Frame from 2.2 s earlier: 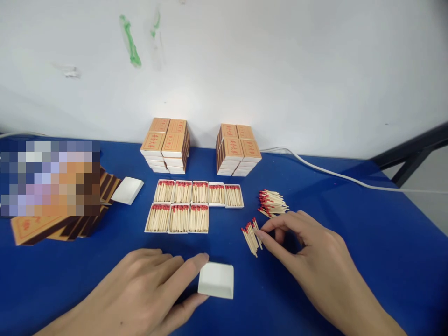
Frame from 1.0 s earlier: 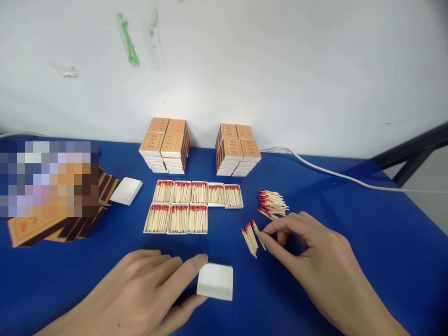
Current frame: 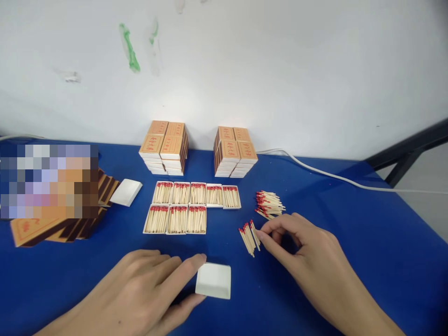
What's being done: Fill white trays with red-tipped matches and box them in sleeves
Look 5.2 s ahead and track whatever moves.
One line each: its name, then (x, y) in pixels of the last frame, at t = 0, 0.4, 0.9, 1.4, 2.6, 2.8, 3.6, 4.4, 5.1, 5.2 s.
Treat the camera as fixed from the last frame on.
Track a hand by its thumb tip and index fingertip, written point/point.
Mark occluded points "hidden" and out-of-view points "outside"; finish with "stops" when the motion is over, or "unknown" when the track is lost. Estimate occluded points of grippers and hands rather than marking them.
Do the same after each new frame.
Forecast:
red-tipped match: hidden hidden (266, 215) (265, 219) (262, 230) (263, 233) (259, 236) hidden hidden hidden
red-tipped match: hidden hidden hidden hidden hidden hidden hidden (265, 225) (260, 232) (260, 233)
right hand: (258, 228)/(263, 240) (261, 228)/(262, 234) (274, 217)/(266, 214) (270, 217)/(265, 220) (277, 234)/(277, 247) (277, 235)/(273, 245) (265, 226)/(263, 237) (269, 222)/(274, 233) (264, 226)/(270, 242) (266, 225)/(269, 238)

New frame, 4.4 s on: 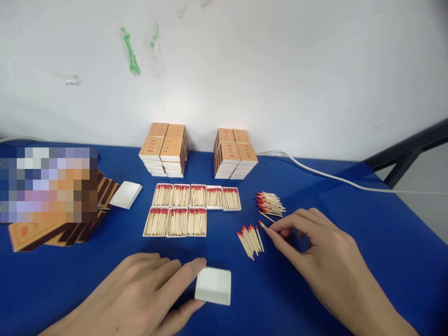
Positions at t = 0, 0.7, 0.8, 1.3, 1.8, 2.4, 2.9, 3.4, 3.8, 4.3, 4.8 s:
red-tipped match: (265, 228) (260, 234) (259, 236) hidden hidden hidden hidden hidden hidden hidden hidden
red-tipped match: (267, 217) (267, 217) (267, 217) (266, 216) (267, 217) (263, 235) (264, 236) (264, 236) (264, 236) hidden hidden
red-tipped match: hidden hidden hidden hidden hidden hidden hidden (269, 220) (268, 229) (265, 233) hidden
right hand: (268, 224)/(273, 236) (263, 229)/(269, 245) (265, 227)/(269, 240) (277, 216)/(273, 215) (276, 217)/(274, 219) (267, 231)/(273, 241) (283, 211)/(276, 209) (273, 218)/(275, 226) (268, 226)/(273, 237) (272, 221)/(275, 229) (281, 216)/(275, 212)

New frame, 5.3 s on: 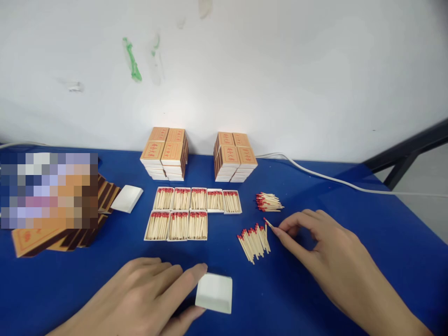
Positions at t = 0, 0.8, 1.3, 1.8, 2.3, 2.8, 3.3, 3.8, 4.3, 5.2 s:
white matchbox tray: (214, 293) (214, 293) (214, 293) (214, 293) (214, 293) (214, 293) (215, 294) (214, 288) (214, 283) (214, 283)
bunch of red-tipped matches: (253, 244) (253, 244) (253, 244) (253, 244) (253, 244) (253, 244) (252, 246) (249, 249) (253, 248) (268, 237)
red-tipped match: (272, 227) (269, 236) hidden hidden hidden hidden hidden hidden hidden hidden
red-tipped match: hidden (273, 213) (272, 217) (270, 230) (267, 234) hidden hidden hidden hidden hidden
left hand: (203, 304)/(209, 271) (203, 306)/(208, 274) (202, 302)/(209, 271) (203, 303)/(210, 271) (204, 302)/(210, 269) (202, 303)/(209, 272) (205, 308)/(209, 275) (203, 303)/(206, 271) (203, 297)/(205, 269) (203, 294)/(206, 264)
right hand: (274, 226)/(282, 235) (279, 215)/(273, 210) (279, 219)/(279, 222) (272, 228)/(276, 236) (267, 230)/(275, 247) (279, 217)/(271, 212) (239, 252)/(264, 236) (248, 250)/(249, 249) (257, 252)/(245, 246) (269, 242)/(265, 243)

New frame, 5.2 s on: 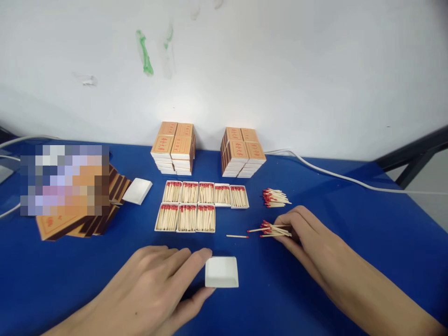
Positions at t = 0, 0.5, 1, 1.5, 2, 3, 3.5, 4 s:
bunch of red-tipped matches: (275, 230) (290, 226) (229, 273) (223, 272) (223, 272) (219, 272) (222, 271) hidden
red-tipped match: hidden hidden hidden (238, 274) (238, 274) (240, 273) (240, 273) (248, 251)
left hand: (211, 281)/(214, 254) (209, 281)/(213, 256) (209, 281)/(211, 265) (206, 279)/(204, 273) (209, 281)/(206, 271) (209, 282)/(208, 269) (205, 285)/(216, 267) unknown
right hand: (275, 235)/(271, 237) (286, 230)/(287, 231) (243, 272)/(236, 284) (232, 278)/(226, 286) (216, 284)/(213, 269) (230, 271)/(226, 278) (247, 268)/(239, 268) (252, 253)/(257, 260)

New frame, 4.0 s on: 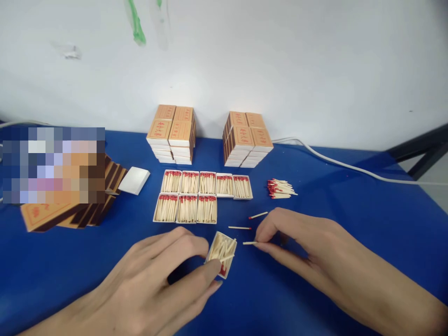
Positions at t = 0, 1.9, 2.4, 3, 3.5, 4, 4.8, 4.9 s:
bunch of red-tipped matches: hidden hidden (218, 268) (220, 266) (224, 263) stops
red-tipped match: (258, 216) (237, 245) hidden hidden hidden hidden hidden hidden
red-tipped match: (251, 243) (237, 247) hidden hidden hidden hidden hidden hidden
right hand: (255, 245)/(260, 252) (243, 245)/(232, 246) (223, 273)/(216, 266) (223, 261)/(224, 269) (233, 273)/(240, 269) (226, 280)/(239, 268) (232, 256)/(242, 264) (231, 256)/(242, 263)

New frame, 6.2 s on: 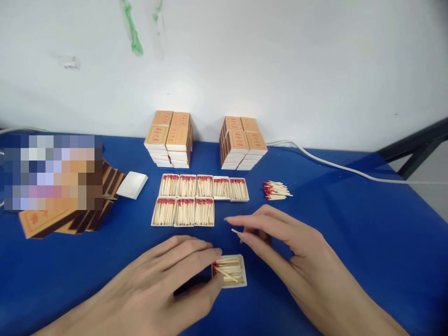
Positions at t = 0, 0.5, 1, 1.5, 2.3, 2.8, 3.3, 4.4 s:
white matchbox tray: (230, 272) (230, 274) (220, 272) (221, 270) (217, 263) (217, 258) (219, 276) (220, 274)
bunch of red-tipped matches: (228, 272) (231, 273) (220, 272) (218, 270) (217, 263) (216, 259) (219, 276) (217, 274)
red-tipped match: (238, 233) (229, 258) hidden hidden hidden hidden hidden hidden
left hand: (206, 278)/(230, 276) (215, 289)/(228, 271) (215, 277)/(218, 275) (213, 277)/(216, 276) (206, 269)/(214, 265) (201, 265)/(205, 260) (207, 273)/(214, 271) (208, 277)/(214, 262)
right hand: (242, 232)/(228, 231) (231, 250)/(236, 261) (233, 278)/(238, 292) (227, 269)/(229, 277) (235, 247)/(235, 258) (285, 188)/(284, 193) (281, 194)/(277, 202) (227, 268)/(225, 279)

